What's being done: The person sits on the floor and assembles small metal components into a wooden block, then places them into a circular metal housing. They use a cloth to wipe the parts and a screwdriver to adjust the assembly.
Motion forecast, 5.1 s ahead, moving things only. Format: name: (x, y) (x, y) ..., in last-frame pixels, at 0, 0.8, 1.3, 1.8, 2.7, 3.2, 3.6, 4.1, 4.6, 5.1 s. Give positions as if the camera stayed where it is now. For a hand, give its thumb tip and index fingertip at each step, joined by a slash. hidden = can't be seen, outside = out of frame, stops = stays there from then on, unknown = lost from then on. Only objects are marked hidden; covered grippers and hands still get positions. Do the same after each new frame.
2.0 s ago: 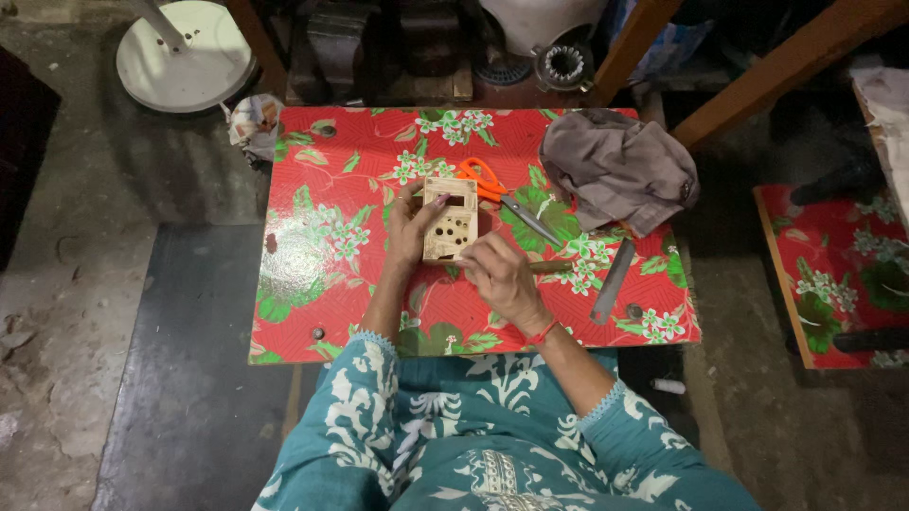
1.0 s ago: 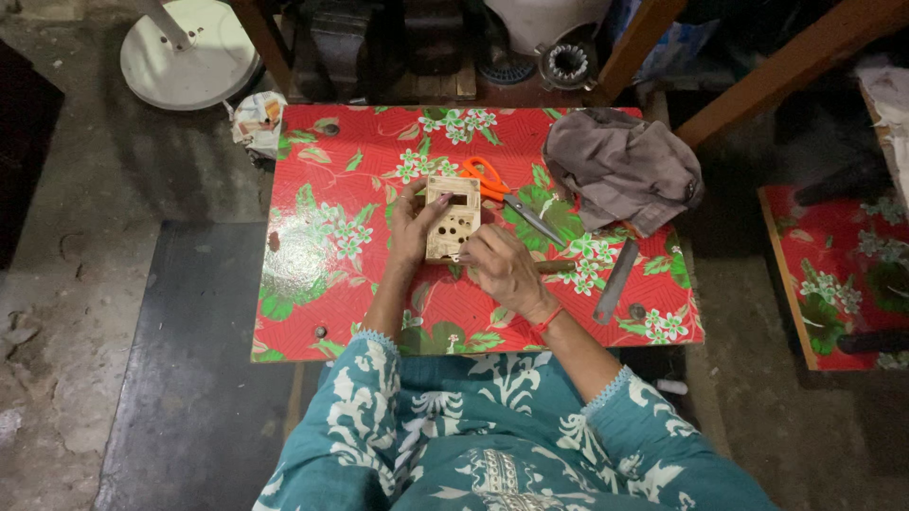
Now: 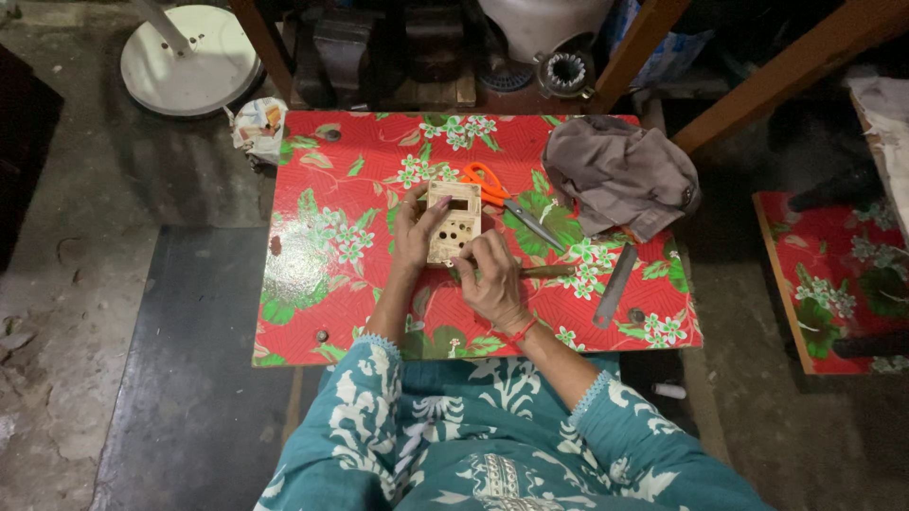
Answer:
small pale insert piece: hidden hidden (448, 284) (470, 266) (461, 258) (454, 260) hidden hidden hidden hidden
left hand: (440, 204)/(434, 184) (441, 203)/(431, 184) (441, 203)/(431, 183) (440, 201)/(430, 184) (438, 201)/(431, 184) (439, 201)/(431, 183) (440, 202)/(431, 180) (441, 213)/(429, 195) (456, 251)/(430, 202) (443, 219)/(421, 181)
right hand: (454, 257)/(468, 256) (446, 286)/(452, 273) (451, 284)/(454, 284) (478, 266)/(472, 265) (469, 265)/(476, 261) (457, 265)/(466, 264) (457, 266)/(466, 264) (459, 265)/(472, 259) (468, 254)/(469, 253) (457, 195)/(464, 193)

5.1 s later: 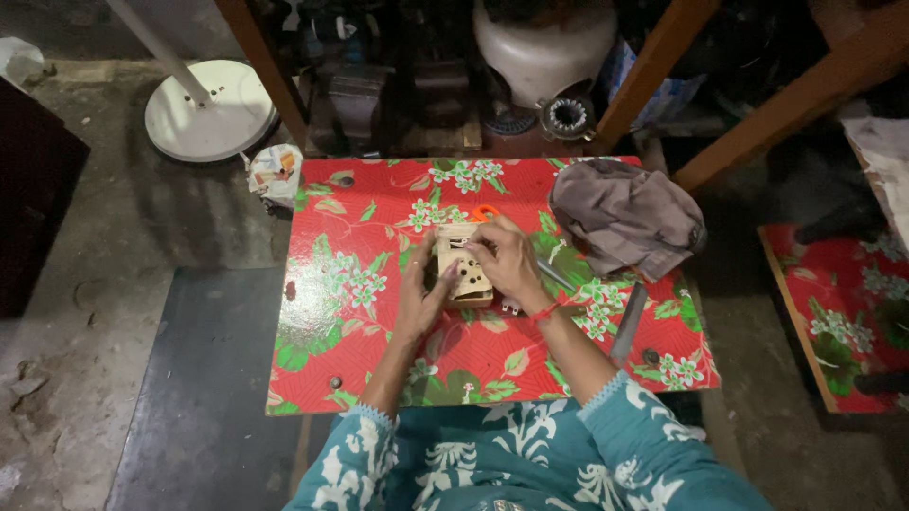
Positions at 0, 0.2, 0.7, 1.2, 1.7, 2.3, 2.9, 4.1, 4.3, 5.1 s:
beige switch box with holes: (463, 264) (463, 265) (454, 247) (456, 236) (463, 269) (465, 266) (464, 264) (431, 244) (406, 235) (429, 231)
orange-handled scissors: (540, 263) (540, 263) (540, 263) (540, 263) (540, 263) (540, 263) (540, 263) (520, 243) (524, 242) (538, 220)
left hand: (454, 268)/(432, 230) (460, 266)/(442, 232) (449, 273)/(443, 233) (452, 270)/(443, 233) (456, 267)/(445, 234) (455, 266)/(450, 239) (452, 264)/(453, 241) (444, 269)/(398, 238) (418, 263)/(378, 232) (454, 272)/(389, 221)
right hand: (468, 245)/(475, 242) (465, 245)/(473, 244) (451, 246)/(463, 248) (449, 246)/(458, 252) (461, 246)/(469, 245) (474, 246)/(474, 243) (474, 251)/(473, 240) (535, 262)/(542, 251) (540, 262)/(544, 249) (555, 248)/(560, 235)

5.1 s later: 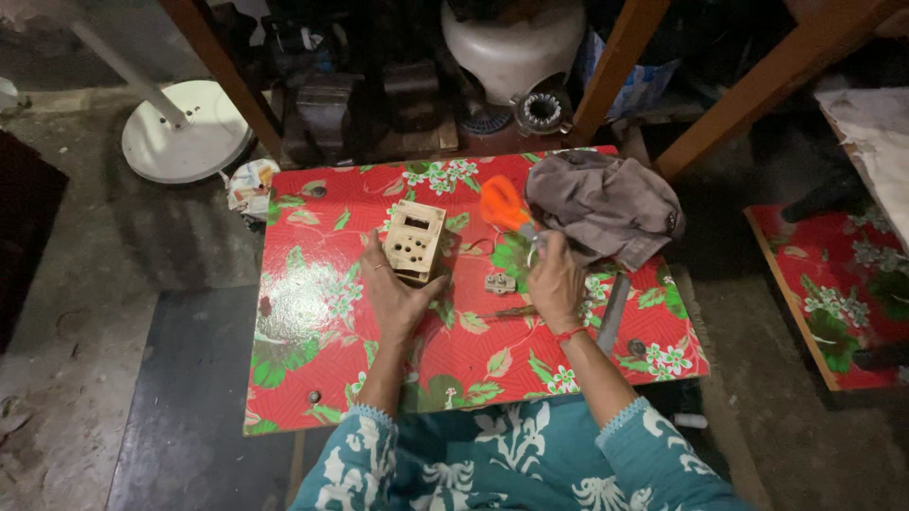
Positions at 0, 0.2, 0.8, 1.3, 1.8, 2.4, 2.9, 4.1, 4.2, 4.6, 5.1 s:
beige switch box with holes: (413, 241) (426, 242) (453, 256) (451, 257) (424, 266) (428, 264) (422, 256) (444, 258) (446, 257) (444, 257) (452, 267)
orange-handled scissors: (523, 223) (507, 237) (476, 221) stops
grey cloth: (605, 206) (605, 206) (604, 200) (579, 205) (553, 222) (553, 219) (547, 223) (569, 224) (564, 226) (571, 224) (572, 226)
left hand: (442, 282)/(371, 234) (443, 286)/(396, 241) (459, 299)/(422, 244) (457, 302)/(421, 246) (456, 296)/(414, 252) (452, 297)/(413, 253) (449, 282)/(414, 250) (455, 306)/(417, 258) (457, 304)/(417, 260) (452, 304)/(413, 257) (464, 288)/(428, 257)
right hand: (544, 250)/(547, 237) (529, 250)/(539, 246) (559, 219)/(590, 204) (562, 200)/(579, 198) (434, 262)/(427, 239) (438, 248)/(431, 247) (427, 275)/(418, 269) (490, 246)/(478, 235) (476, 269)/(464, 261) (495, 242)/(486, 234) (480, 239)/(479, 227)

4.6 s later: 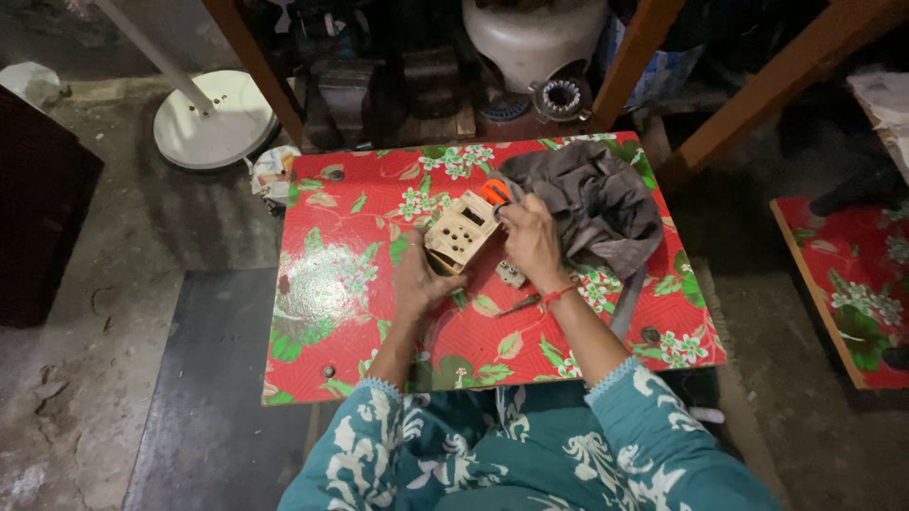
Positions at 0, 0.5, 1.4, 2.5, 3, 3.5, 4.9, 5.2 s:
beige switch box with holes: (460, 233) (468, 241) (450, 237) (445, 245) (453, 237) (445, 228) (439, 211) (428, 199)
grey cloth: (588, 203) (590, 204) (576, 203) (578, 212) (576, 205) (566, 203) (585, 198) (582, 193)
left hand: (467, 279)/(430, 232) (479, 263)/(445, 231) (464, 267)/(431, 242) (426, 234)/(426, 227) (422, 233)/(421, 228) (403, 231)/(405, 226) (469, 239)/(387, 206) (444, 233)/(404, 194)
right hand: (511, 219)/(503, 211) (496, 214)/(495, 202) (478, 228)/(468, 219) (461, 225)/(457, 215) (490, 215)/(487, 207) (567, 191)/(572, 181) (583, 210)/(588, 197) (586, 204)/(593, 188)

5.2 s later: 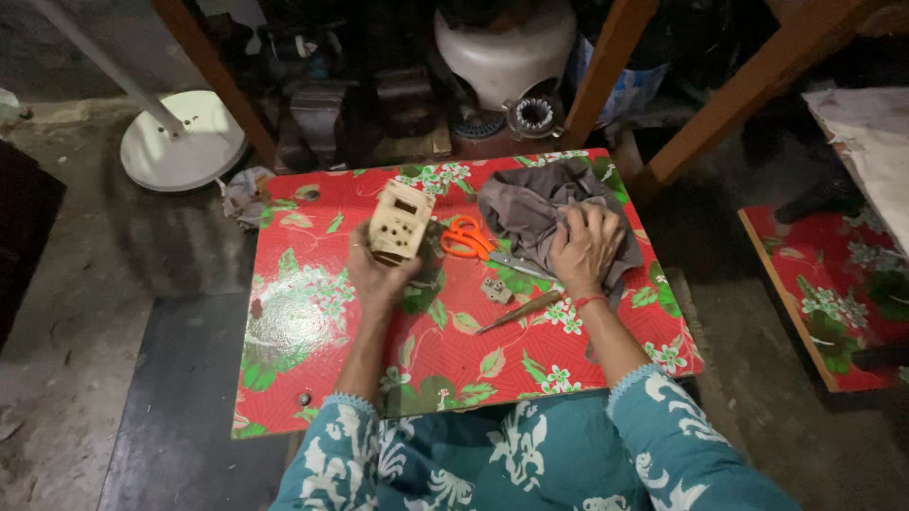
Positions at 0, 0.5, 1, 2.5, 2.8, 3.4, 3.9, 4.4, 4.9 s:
beige switch box with holes: (399, 223) (408, 222) (415, 225) (422, 229) (423, 232) (423, 234) stops
small grey switch component: (496, 290) (496, 290) (496, 290) (496, 290) (492, 288) (486, 284) (477, 286) (452, 219) (445, 222)
left hand: (416, 257)/(376, 219) (409, 264)/(380, 211) (397, 238)/(385, 216) (396, 237)/(395, 219) (394, 238)/(396, 220) (395, 237)/(398, 220) (401, 244)/(399, 222) stops
right hand: (559, 223)/(564, 208) (558, 225)/(561, 205) (508, 280)/(521, 250) (425, 294)/(431, 290) (448, 253)/(455, 255) (485, 274)/(493, 263) (478, 294)/(489, 276) (460, 220)/(454, 195) (451, 221)/(450, 203)

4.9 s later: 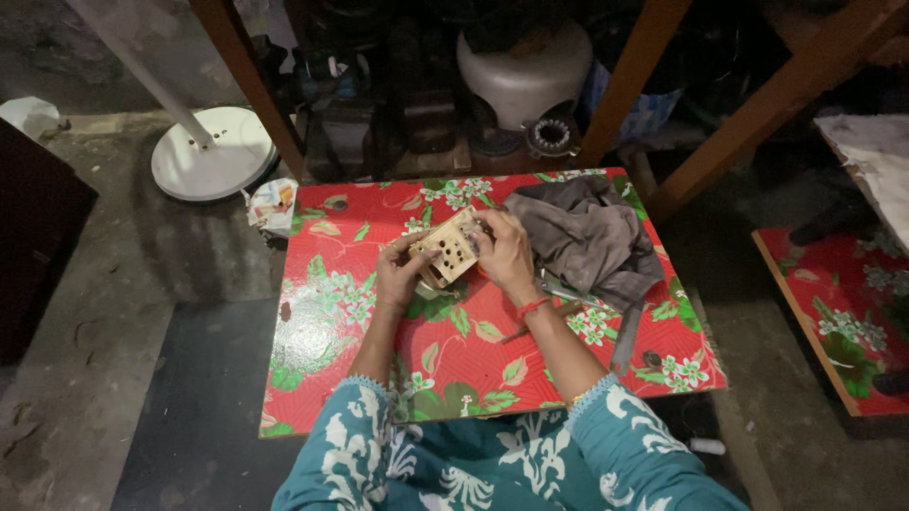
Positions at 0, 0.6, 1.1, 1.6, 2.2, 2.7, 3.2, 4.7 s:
beige switch box with holes: (450, 248) (450, 241) (426, 231) (399, 228) (392, 230) (391, 238) stops
orange-handled scissors: (547, 285) (547, 285) (547, 285) (547, 285) (547, 285) (547, 285) (534, 285) (431, 292)
grey cloth: (585, 236) (585, 236) (585, 236) (588, 222) (626, 192) (598, 210) (635, 199) (604, 217)
small grey switch component: (472, 231) (470, 227) (441, 211) (413, 207) (400, 207) (399, 215) stops
left hand: (431, 254)/(429, 233) (427, 247)/(426, 231) (394, 237)/(395, 232) (375, 238)/(372, 230) (371, 237)/(367, 247) (481, 270)/(468, 240) (515, 284)/(522, 280) (429, 313)/(420, 284)
right hand: (477, 231)/(477, 214) (489, 235)/(501, 202) (559, 266)/(564, 247) (562, 261)/(590, 232) (712, 146)/(710, 159) (564, 255)/(574, 221) (663, 186)/(664, 177) (474, 263)/(481, 262)

